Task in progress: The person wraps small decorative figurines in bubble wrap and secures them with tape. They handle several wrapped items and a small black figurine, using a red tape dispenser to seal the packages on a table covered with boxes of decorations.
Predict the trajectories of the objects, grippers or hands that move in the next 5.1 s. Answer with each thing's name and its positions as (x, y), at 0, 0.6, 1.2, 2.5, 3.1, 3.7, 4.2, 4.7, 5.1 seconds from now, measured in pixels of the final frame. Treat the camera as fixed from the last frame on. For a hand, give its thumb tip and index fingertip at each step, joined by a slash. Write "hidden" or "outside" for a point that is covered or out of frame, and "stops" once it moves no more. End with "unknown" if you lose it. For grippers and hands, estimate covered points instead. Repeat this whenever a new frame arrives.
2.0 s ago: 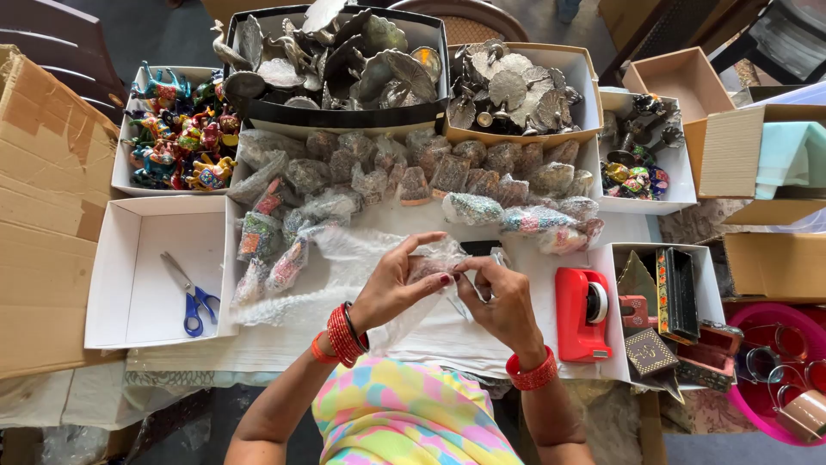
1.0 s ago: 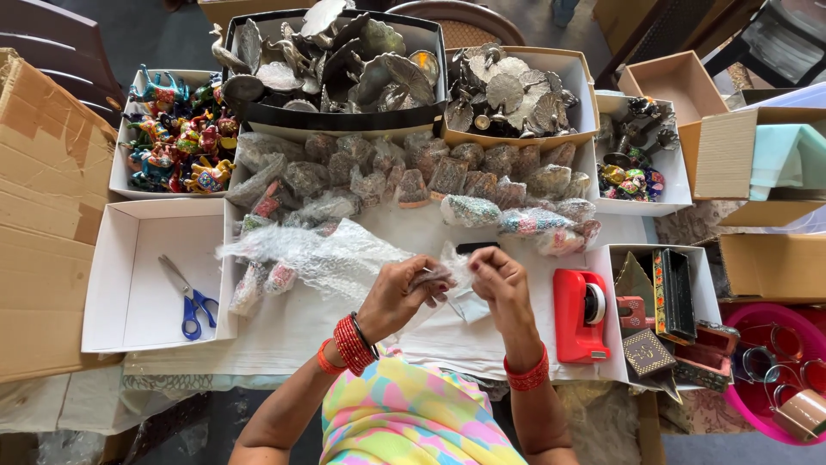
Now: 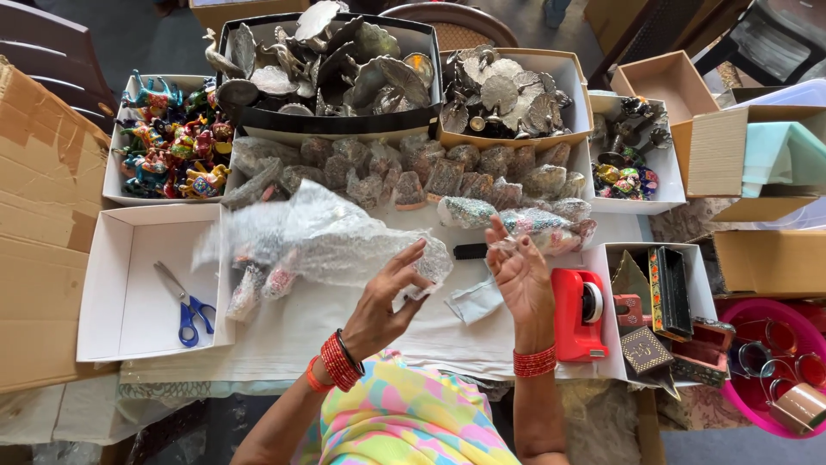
clear bubble wrap sheet: (336, 243) (339, 209) (336, 229) (387, 229) (402, 280) (391, 237) (391, 244) (370, 243) (347, 245)
crumpled scrap of clear tape: (507, 244) (519, 273) (477, 250) hidden hidden hidden hidden hidden hidden
left hand: (423, 300)/(425, 289) (432, 315)/(423, 307) (439, 296)/(415, 304) (457, 318)/(452, 298) (435, 267)/(427, 250) (437, 329)/(436, 316) (402, 263)/(429, 261) (405, 272)/(429, 267) (396, 266)/(417, 260)
right hand: (523, 240)/(520, 240) (512, 260)/(513, 267) (489, 255)/(487, 244) (450, 224)/(449, 215) (446, 286)/(439, 250) (466, 269)/(462, 272) (451, 278)/(452, 278) (466, 271)/(466, 263) (447, 278)/(445, 264)

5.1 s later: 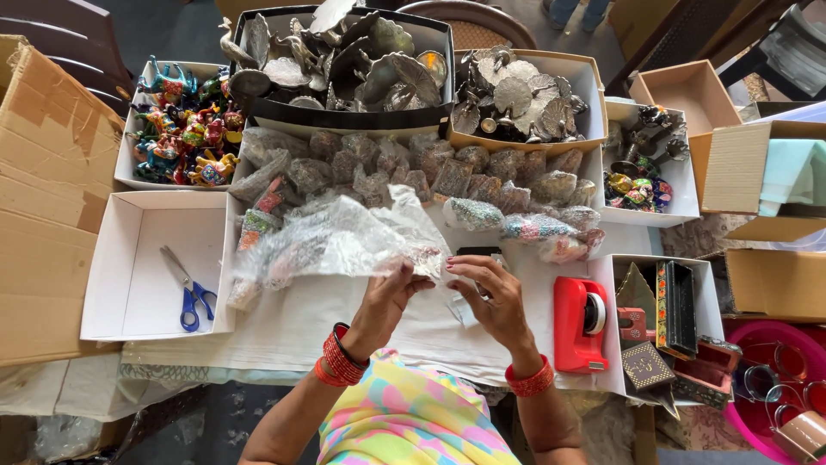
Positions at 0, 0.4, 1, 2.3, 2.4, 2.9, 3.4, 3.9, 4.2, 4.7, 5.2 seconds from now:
clear bubble wrap sheet: (355, 242) (351, 234) (341, 250) (343, 231) (351, 227) (331, 227) (339, 225) (328, 227) (338, 197) (333, 208) (328, 223)
left hand: (403, 265)/(424, 261) (429, 280)/(425, 268) (424, 280)/(428, 270) (422, 264)/(424, 259) (420, 260)/(420, 253) (417, 255)/(417, 249) (415, 250)/(416, 246) (418, 249)/(416, 244) (416, 249)/(416, 248) (415, 246)/(412, 236) (415, 243)/(410, 239)
right hand: (454, 281)/(452, 267) (443, 280)/(449, 265) (441, 278)/(443, 266) (438, 253)/(435, 253) (436, 251)/(433, 253) (434, 247)/(430, 245) (429, 254)/(428, 239) (428, 247)/(431, 242) (434, 241)/(432, 244) (431, 246)/(425, 244) (427, 246)/(428, 238)

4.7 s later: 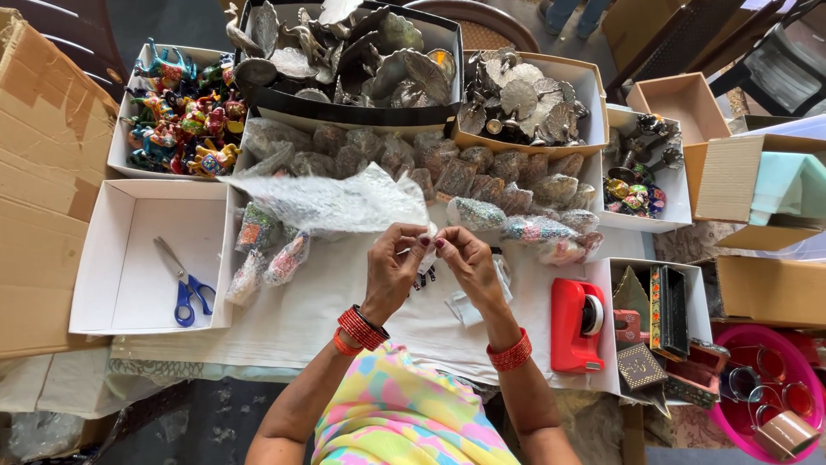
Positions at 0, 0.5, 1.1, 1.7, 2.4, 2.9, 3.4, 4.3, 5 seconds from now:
clear bubble wrap sheet: (346, 203) (341, 217) (345, 205) (345, 193) (334, 193) (356, 217) (346, 210) (366, 225) (334, 214)
left hand: (428, 243)/(424, 233) (427, 240)/(421, 236) (430, 250)/(428, 243) (422, 240)/(419, 239) (429, 250)/(425, 243) (425, 258)/(433, 247) (426, 245)/(426, 239) (437, 251)/(435, 248) (423, 232)/(423, 244)
right hand: (442, 243)/(434, 241) (439, 243)/(440, 236) (449, 237)/(450, 238) (444, 242)/(445, 219) (443, 248)/(441, 241) (452, 236)/(449, 237) (440, 252)/(437, 234) (460, 235)/(456, 235) (454, 246)/(450, 242)

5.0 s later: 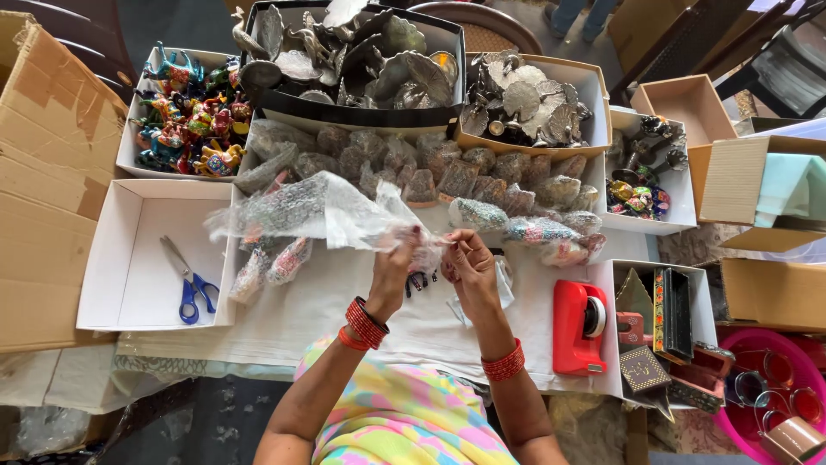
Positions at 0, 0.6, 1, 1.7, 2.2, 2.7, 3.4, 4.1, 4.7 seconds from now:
clear bubble wrap sheet: (336, 214) (322, 206) (354, 234) (383, 231) (377, 215) (380, 222) (408, 220) (425, 222) (431, 269)
left hand: (423, 233)/(424, 245) (353, 227)/(372, 212) (389, 271)/(401, 267) (418, 296)/(415, 289) (377, 286)/(376, 267) (362, 291)/(372, 286) (355, 248)/(367, 225) (329, 249)/(366, 219) (386, 251)/(396, 246)
right hand: (455, 247)/(451, 242) (534, 231)/(514, 217) (542, 238)/(548, 240) (481, 213)/(472, 200) (493, 218)/(493, 203) (487, 221)/(486, 201) (497, 209)/(494, 206) (511, 222)/(511, 217) (510, 265)/(503, 266)

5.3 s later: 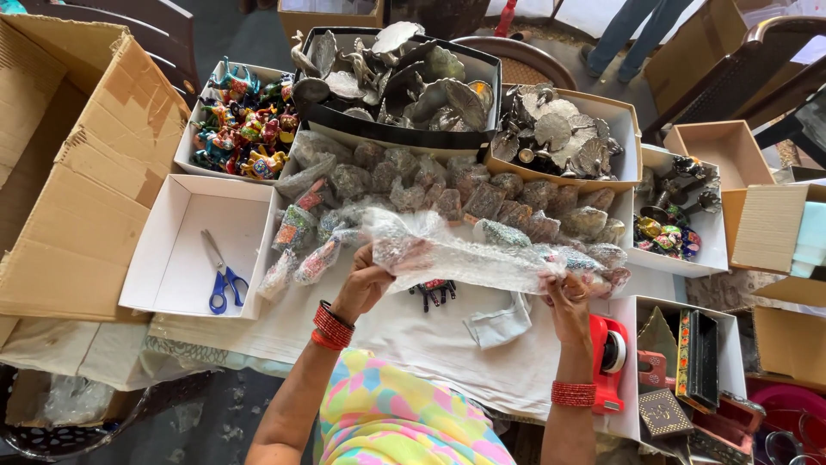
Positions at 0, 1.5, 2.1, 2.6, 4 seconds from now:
clear bubble wrap sheet: (454, 258) (420, 252) (304, 252) (323, 237) (320, 225)
left hand: (394, 268)/(403, 242) (347, 254)/(345, 244) (330, 269)/(307, 250) (360, 250)/(359, 241) (362, 232)/(364, 242)
right hand: (553, 279)/(549, 276) (524, 268)/(522, 259) (523, 262)/(521, 251) (546, 271)/(532, 279) (540, 259)/(536, 252)

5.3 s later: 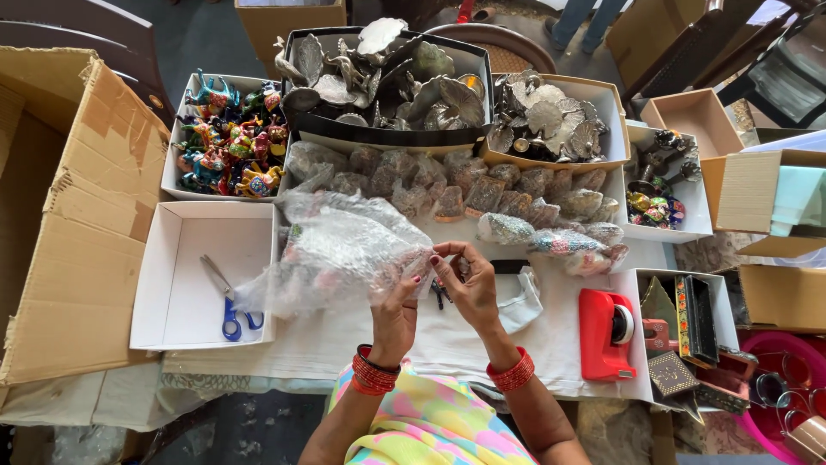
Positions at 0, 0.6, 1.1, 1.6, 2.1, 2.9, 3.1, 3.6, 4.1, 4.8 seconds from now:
clear bubble wrap sheet: (346, 252) (368, 246) (364, 247) (366, 244) (379, 236) (365, 229) (339, 229) (350, 228) (379, 247) (408, 254)
crumpled scrap of clear tape: hidden hidden hidden hidden hidden (460, 264) (482, 256) (486, 250) (489, 244) hidden
left hand: (412, 277)/(407, 252) (423, 258)/(426, 254) (404, 292)/(432, 254) (420, 271)/(436, 246) (431, 251)/(437, 231) (405, 239)/(403, 220) (373, 224)/(379, 232) (390, 232)/(383, 226) (450, 253)/(419, 242) (447, 249)/(448, 252)
right hand: (435, 261)/(438, 249) (452, 272)/(457, 268) (470, 264)/(474, 247) (468, 272)/(452, 264) (461, 262)/(463, 258) (469, 265)/(469, 264) (488, 260)/(489, 259) (517, 238)/(505, 221) (516, 230)/(494, 218) (508, 237)/(494, 223)

